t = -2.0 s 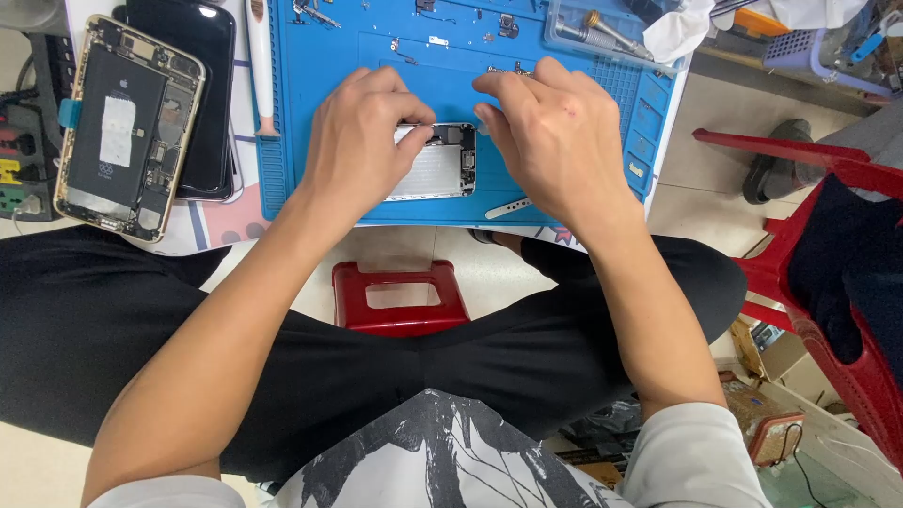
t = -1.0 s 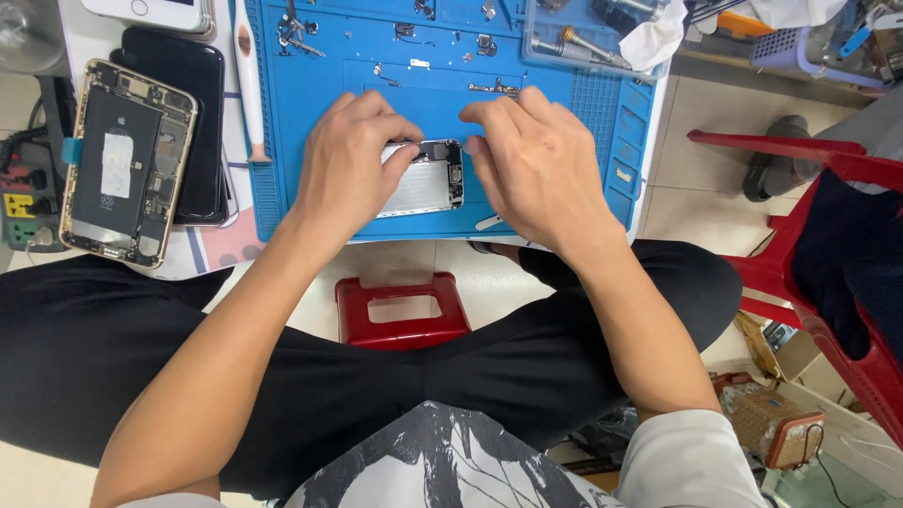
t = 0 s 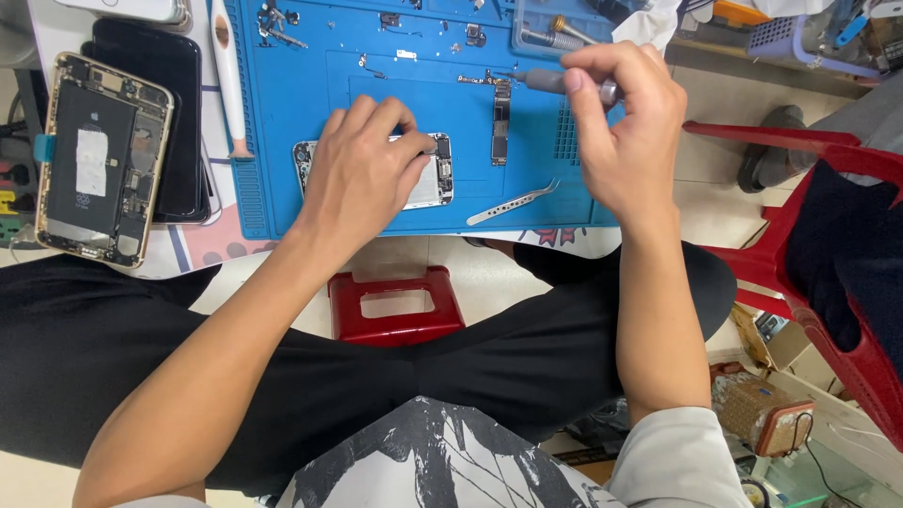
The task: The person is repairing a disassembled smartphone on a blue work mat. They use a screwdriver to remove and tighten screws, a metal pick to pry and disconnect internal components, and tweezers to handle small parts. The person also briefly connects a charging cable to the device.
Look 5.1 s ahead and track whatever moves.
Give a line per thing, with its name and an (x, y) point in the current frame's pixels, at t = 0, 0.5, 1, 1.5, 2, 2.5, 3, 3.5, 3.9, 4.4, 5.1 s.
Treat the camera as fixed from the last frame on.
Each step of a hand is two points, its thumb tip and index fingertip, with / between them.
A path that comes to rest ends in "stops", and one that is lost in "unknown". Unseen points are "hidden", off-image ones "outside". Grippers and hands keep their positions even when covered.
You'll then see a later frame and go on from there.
silver phone housing: (374, 172) (373, 176) (372, 177) (372, 176) (373, 175) (374, 176) (379, 175) (389, 166) (387, 157) (418, 200) (412, 184)
gray precision screwdriver: (557, 83) (497, 137) (496, 134) (482, 136) (487, 133) (456, 135) (463, 138) (471, 142) (488, 148) (478, 154) (471, 156)
left hand: (423, 152)/(429, 143) (430, 153)/(430, 120) (435, 150)/(433, 127) (437, 148)/(432, 127) (437, 148)/(434, 125) (437, 146)/(434, 129) (435, 160)/(421, 143) (409, 143)/(401, 132) (403, 120)/(399, 121) (454, 241)/(406, 150) (426, 221)/(407, 144)
right hand: (577, 72)/(566, 72) (471, 139)/(473, 133) (465, 137)/(472, 131) (452, 132)/(463, 129) (459, 125)/(487, 126) (457, 142)/(456, 125) (435, 118)/(446, 112) (449, 132)/(457, 130) (459, 142)/(470, 136) (456, 145)/(469, 147) (447, 151)/(459, 148)

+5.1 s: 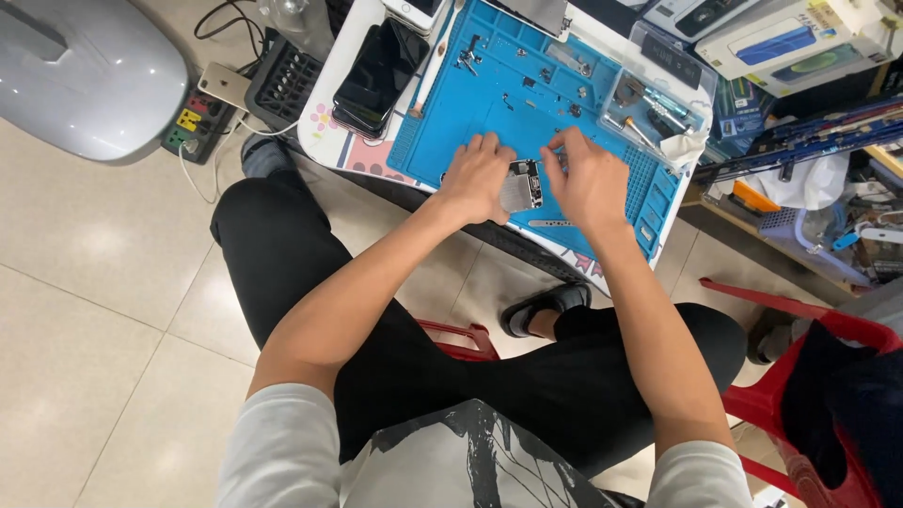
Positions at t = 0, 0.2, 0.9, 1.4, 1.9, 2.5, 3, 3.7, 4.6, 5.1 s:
silver phone housing: (501, 188) (497, 186) (479, 155) (247, 286) (170, 374) (176, 459) (200, 419) (209, 404) (313, 271) (518, 234)
gray precision screwdriver: (562, 158) (563, 157) (560, 101) (190, 214) (23, 357) (52, 456) (85, 404) (97, 378) (355, 191) (636, 192)
left hand: (499, 219)/(509, 159) (497, 215)/(509, 157) (482, 206)/(492, 107) (265, 333)/(177, 251) (191, 419)/(81, 387) (191, 507)/(109, 489) (212, 465)/(139, 444) (218, 454)/(147, 428) (307, 341)/(266, 272) (504, 284)/(529, 210)
right hand: (548, 149)/(555, 150) (547, 149)/(556, 150) (530, 90)/(544, 87) (175, 229)/(159, 213) (16, 373)/outside (40, 474)/outside (78, 425)/(31, 424) (70, 399)/(77, 395) (305, 187)/(322, 183) (594, 156)/(597, 184)

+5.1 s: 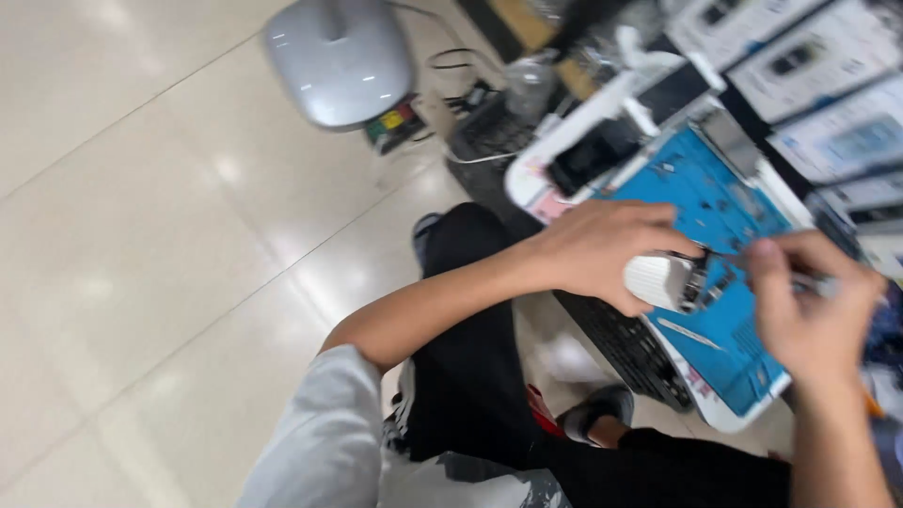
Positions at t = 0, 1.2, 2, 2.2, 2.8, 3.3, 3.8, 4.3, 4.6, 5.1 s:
silver phone housing: (655, 277) (630, 213) (637, 205) (640, 203) (624, 205) stops
gray precision screwdriver: (790, 278) (729, 255) (747, 251) (753, 255) (740, 259) (731, 261) (619, 267) (591, 242) (592, 239) (597, 245)
white charging cable: (353, 140) (353, 140) (353, 140) (353, 140) (353, 140) (353, 140) (353, 140) (343, 160) stops
left hand: (645, 307)/(695, 257) (627, 242)/(666, 225) (639, 238)/(674, 213) (645, 237)/(674, 208) (621, 237)/(643, 219) (633, 237)/(652, 213) (335, 100)/(338, 100) (345, 113)/(351, 117) (347, 113)/(360, 113) (390, 73)/(388, 60)
right hand: (764, 238)/(753, 260) (730, 232)/(716, 238) (749, 228)/(732, 239) (757, 232)/(740, 240) (743, 239)/(721, 250) (728, 237)/(714, 249) (623, 256)/(612, 261) (598, 230)/(586, 245) (598, 227)/(586, 240) (599, 232)/(590, 247)

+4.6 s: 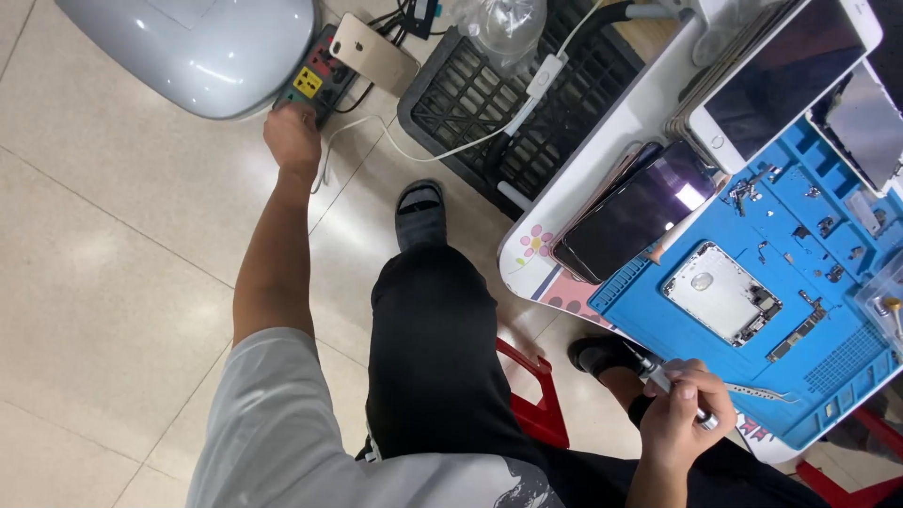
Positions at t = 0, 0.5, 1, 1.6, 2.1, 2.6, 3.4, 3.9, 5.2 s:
gray precision screwdriver: (674, 391) (684, 410) (702, 410) (691, 401) (706, 388) (718, 405) (695, 388) (731, 421) outside
gold phone housing: (374, 55) (374, 55) (374, 55) (374, 55) (374, 55) (374, 55) (374, 55) (362, 31) outside
black phone battery with white label: (420, 16) (420, 16) (420, 16) (420, 16) (420, 16) (420, 16) outside (387, 42) outside
white charging cable: (316, 186) (316, 192) (316, 192) (325, 186) (335, 181) (330, 182) (330, 182) (330, 182) hidden
left hand: (298, 123)/(315, 117) (337, 55)/(328, 30) (244, 107)/(257, 92) (308, 117)/(306, 112) (308, 119)/(303, 124) (275, 104)/(278, 72) (420, 27)/outside (374, 56)/(345, 45) outside
right hand: (686, 381)/(665, 380) (688, 399)/(671, 397) (712, 396)/(687, 393) (697, 384)/(680, 382) (717, 375)/(699, 377) (730, 393)/(710, 392) (719, 394)/(704, 383) (753, 421)/(729, 419) (883, 473)/outside

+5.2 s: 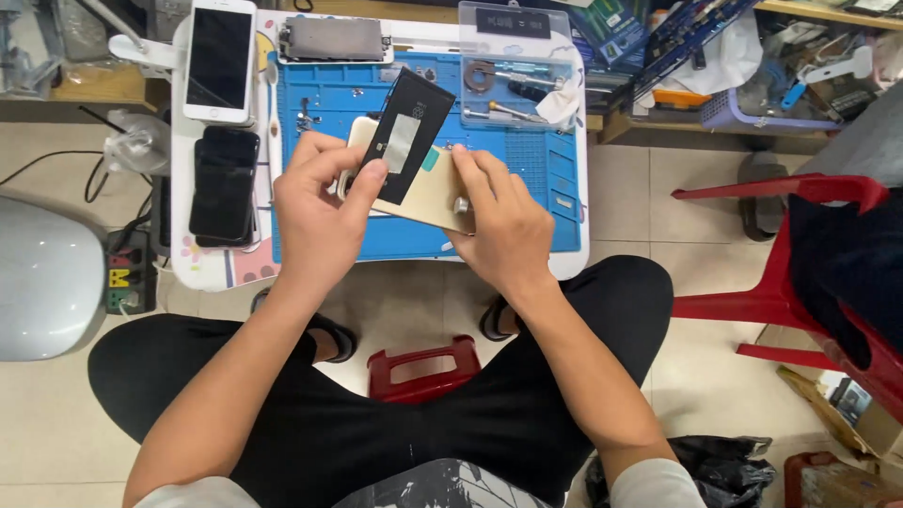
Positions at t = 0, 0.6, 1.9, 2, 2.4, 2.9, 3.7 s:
gold phone housing: (416, 183) (447, 131) (403, 172) (403, 175) (402, 165) (424, 158) (417, 159)
black phone battery with white label: (405, 137) (372, 115) (391, 178) (388, 179) (373, 197) (384, 137) (394, 159)
left hand: (382, 160)/(384, 153) (361, 143)/(359, 133) (413, 222)/(387, 121) (410, 226)/(386, 132) (392, 186)/(364, 158) (375, 156)/(362, 157) (405, 174)/(385, 165)
right hand: (450, 203)/(456, 150) (439, 164)/(447, 168) (439, 189)/(425, 203) (430, 198)/(422, 204) (434, 183)/(421, 192) (436, 186)/(433, 186) (415, 192)/(426, 181)

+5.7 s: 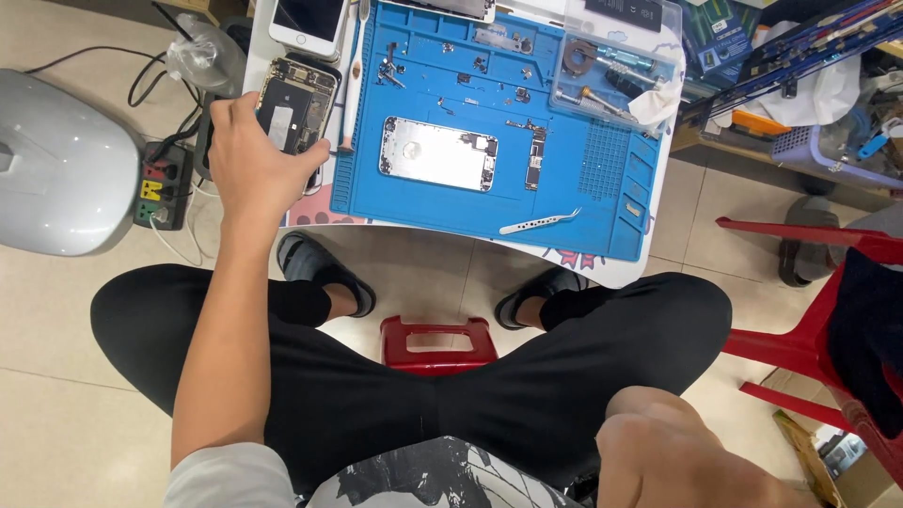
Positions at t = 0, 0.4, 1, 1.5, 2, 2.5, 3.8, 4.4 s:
silver phone housing: (437, 155) (437, 155) (437, 155) (444, 130) (442, 134) (436, 136) stops
gray precision screwdriver: hidden hidden (612, 189) (568, 142) (540, 140) (544, 131) (530, 130) (529, 132)
left hand: (322, 144)/(255, 99) (328, 134)/(257, 69) (425, 163)/(395, 100) (456, 205)/(477, 152) (460, 198)/(477, 151) (469, 199)/(479, 145) stops

